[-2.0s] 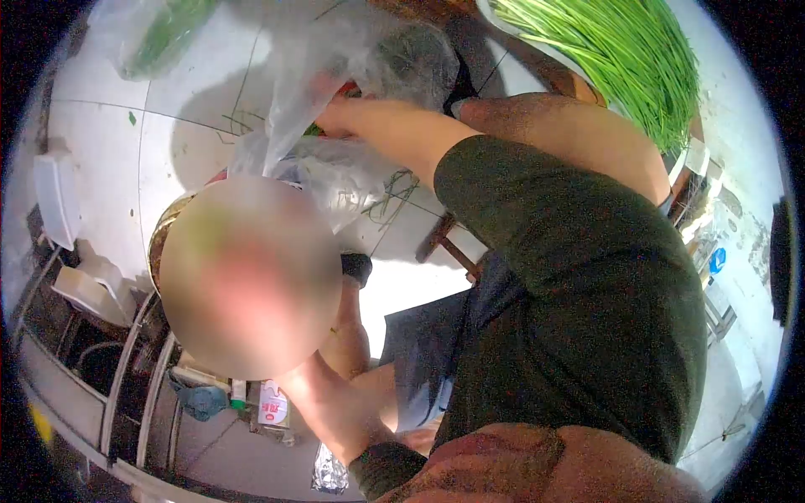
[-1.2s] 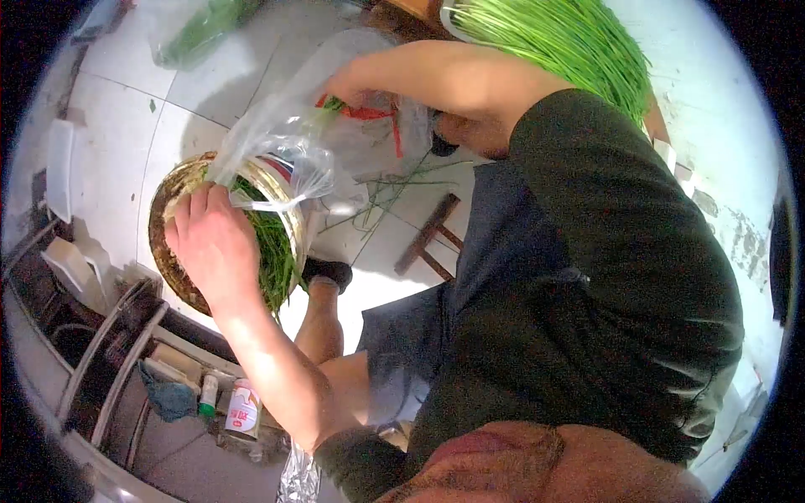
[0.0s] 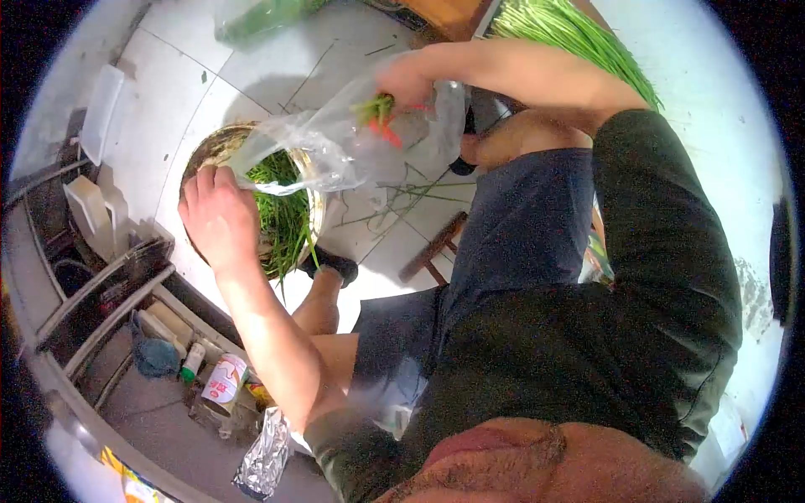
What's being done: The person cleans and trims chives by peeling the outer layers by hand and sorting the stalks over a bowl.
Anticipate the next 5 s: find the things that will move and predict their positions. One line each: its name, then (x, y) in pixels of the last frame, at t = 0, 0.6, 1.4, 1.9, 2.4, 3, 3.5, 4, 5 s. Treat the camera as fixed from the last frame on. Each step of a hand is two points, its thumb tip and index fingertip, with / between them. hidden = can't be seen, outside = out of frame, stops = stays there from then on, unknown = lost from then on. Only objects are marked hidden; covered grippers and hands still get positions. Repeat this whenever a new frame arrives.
clear plastic bag: (352, 138) (339, 162) stops
large bunch of chives: (381, 108) (305, 229) (271, 246) (269, 242) (271, 208) (265, 208) (265, 200) (249, 183) (256, 157)
small bunch of chive stalks: hidden hidden hidden hidden (232, 247) (272, 247) (277, 243) (294, 246) (304, 275)
left hand: (235, 186)/(229, 174) (206, 218)/(207, 201) (165, 269)/(184, 239) (191, 241)/(198, 238) (186, 242)/(196, 242) (206, 228)/(209, 223) (217, 232)/(213, 216) (226, 234)/(219, 215) (202, 239)/(205, 213)
right hand: (396, 120)/(392, 112) (282, 257)/(292, 246) (249, 264)/(250, 261) (251, 257)/(245, 255) (234, 211)/(245, 215) (233, 233)/(237, 222) (230, 219)/(240, 215) (230, 213)/(226, 196) (195, 134)/(206, 133)

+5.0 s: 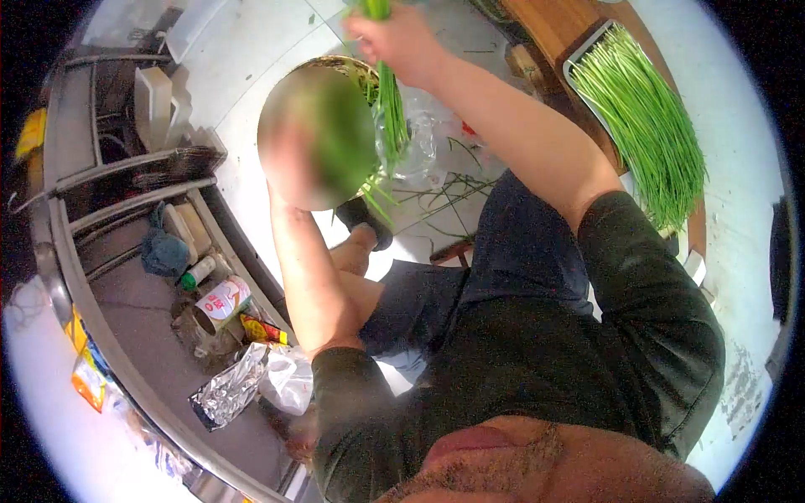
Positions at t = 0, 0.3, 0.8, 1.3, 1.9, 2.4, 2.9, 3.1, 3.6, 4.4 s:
large bunch of chives: (385, 69) (369, 96) (363, 105) (352, 96) (352, 97) (362, 99) stops
small bunch of chive stalks: (372, 191) (376, 180) (347, 150) (344, 160) (342, 161) (333, 162) hidden hidden hidden (333, 167)
left hand: (297, 120)/(305, 105) (296, 114)/(300, 101) (313, 109)/(321, 104) (305, 105)/(308, 109) (295, 102)/(295, 105) (289, 112)/(298, 118) (317, 114)/(320, 114) (308, 116)/(313, 116) (302, 110)/(302, 113) (288, 119)/(285, 128)
right hand: (346, 29)/(352, 35) (327, 98)/(324, 94) (331, 115)/(337, 111) (335, 119)/(342, 108) (338, 120)/(345, 106) (340, 114)/(340, 107) (333, 116)/(342, 111) (332, 117)/(337, 105) (339, 117)/(345, 106) (339, 119)/(342, 117)

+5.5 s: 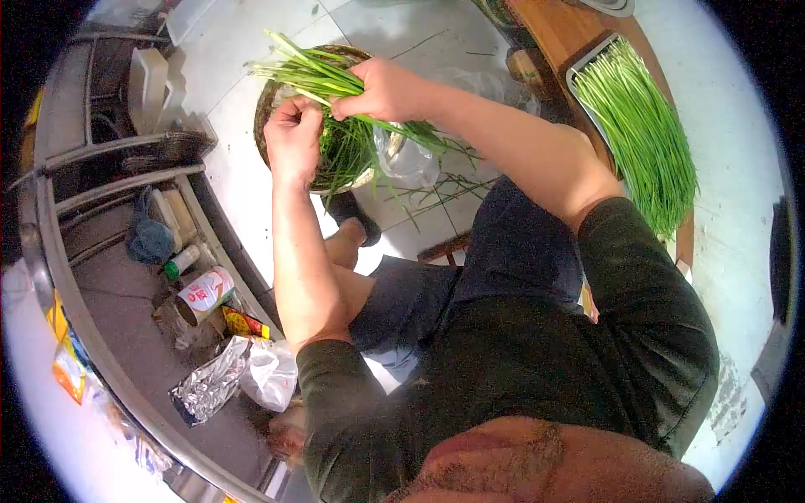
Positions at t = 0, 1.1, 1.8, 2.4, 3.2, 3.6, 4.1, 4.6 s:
large bunch of chives: (355, 91) (364, 92) (369, 91) (355, 91) (367, 83) (371, 87) (362, 90) (400, 62)
small bunch of chive stalks: (342, 157) (338, 159) (327, 164) (335, 167) (339, 155) (329, 125) (350, 151) (327, 151)
left hand: (316, 103)/(320, 100) (311, 100)/(310, 90) (281, 103)/(287, 104) (307, 116)/(303, 113) (303, 107)/(308, 115) (262, 104)/(279, 105) (305, 89)/(313, 98) (275, 98)/(278, 109)
right hand: (339, 115)/(343, 106) (338, 104)/(346, 111) (342, 101)/(347, 105) (345, 112)/(351, 111) (341, 99)/(345, 98) (335, 95)/(335, 94) (340, 109)/(335, 108) (362, 57)/(363, 61)

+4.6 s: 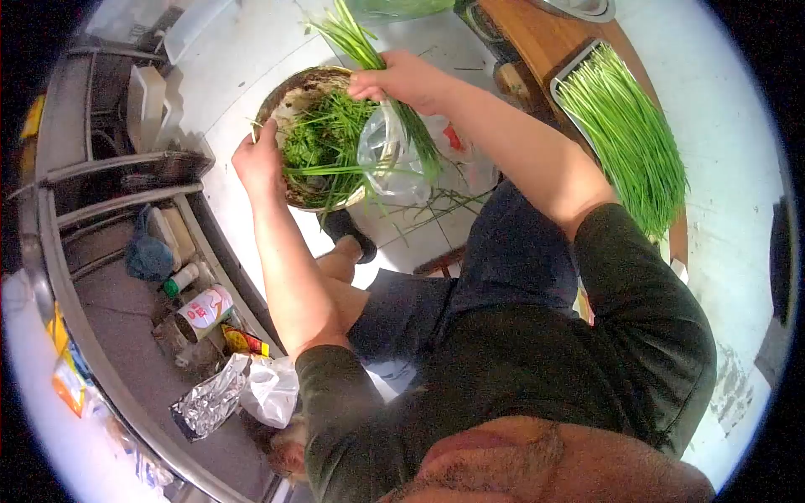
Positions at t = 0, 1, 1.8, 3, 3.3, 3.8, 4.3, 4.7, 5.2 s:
large bunch of chives: (387, 82) (357, 115) (349, 102) (353, 100) (350, 104) (343, 103) (354, 102) stops
small bunch of chive stalks: (321, 170) (336, 155) (338, 158) (323, 173) (337, 172) (335, 169) (331, 182) (333, 149) (334, 148)
left hand: (270, 119)/(273, 130) (286, 104)/(302, 107) (295, 104)/(303, 109) (267, 115)/(271, 115) (306, 111)/(309, 114) (304, 112)/(312, 117) (289, 115)/(293, 122) (302, 109)/(309, 117) (302, 114)/(307, 121)
right hand: (351, 78)/(352, 82) (330, 126)/(334, 132) (331, 127)/(334, 116) (330, 122)/(332, 113) (329, 126)/(330, 119) (332, 130)/(334, 118) (326, 114)/(325, 116) (328, 113)/(331, 110) (327, 122)/(329, 117)

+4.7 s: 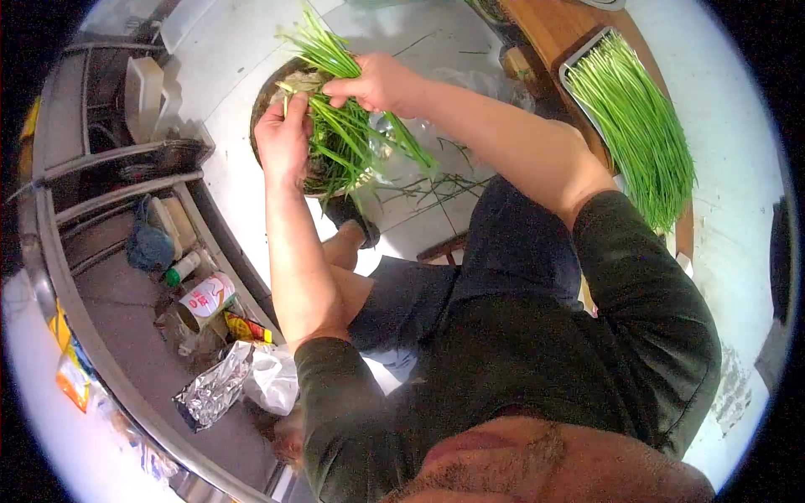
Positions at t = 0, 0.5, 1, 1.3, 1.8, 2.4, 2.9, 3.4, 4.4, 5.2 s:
small bunch of chive stalks: (335, 133) (335, 132) (306, 131) (317, 134) (314, 133) (312, 159) (319, 162) (332, 148) (326, 150) (322, 144)
left hand: (301, 92)/(309, 100) (301, 97)/(307, 105) (258, 98)/(269, 104) (272, 95)/(282, 100) (259, 101)/(255, 103) (244, 103)/(253, 104) (258, 97)/(269, 102) (289, 89)/(296, 91) (279, 89)/(286, 85) (269, 97)/(272, 98)
right hand: (329, 96)/(332, 93) (328, 106)/(330, 101) (332, 97)/(330, 88) (327, 112)/(327, 101) (332, 100)/(332, 94) (333, 87)/(334, 86) (331, 91)/(334, 91) (330, 98)/(327, 105) (326, 100)/(324, 107) (328, 89)/(329, 97)

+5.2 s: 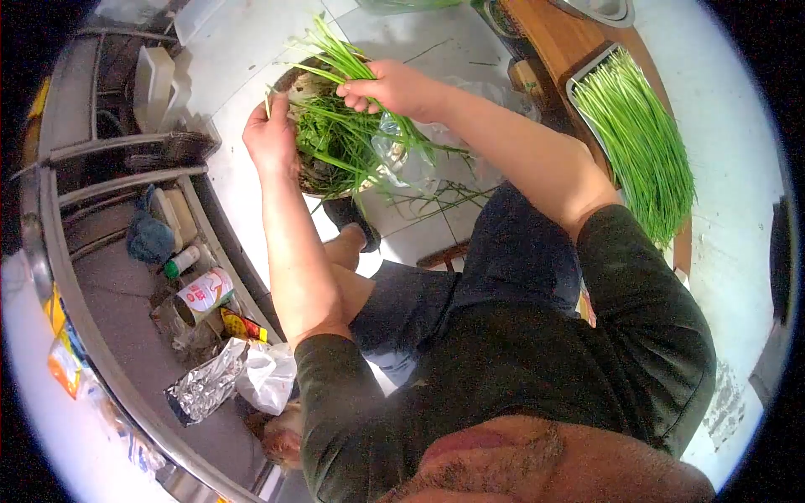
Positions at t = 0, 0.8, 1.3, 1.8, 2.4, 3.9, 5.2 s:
large bunch of chives: (370, 83) (391, 65) (368, 78) (361, 82) (371, 79) (367, 83) (371, 75)
small bunch of chive stalks: (332, 145) (341, 128) (352, 144) (353, 151) (330, 161) (351, 152) (341, 158)
left hand: (282, 94)/(285, 96) (297, 87)/(302, 95) (302, 83)/(314, 86) (324, 93)/(329, 98) (276, 95)/(283, 107) (321, 88)/(328, 97) (303, 95)/(312, 104)
right hand: (342, 90)/(342, 97) (352, 61)/(365, 64) (343, 94)/(344, 89) (342, 100)/(343, 93) (354, 99)/(357, 93) (343, 99)/(349, 104) (348, 94)/(353, 95)

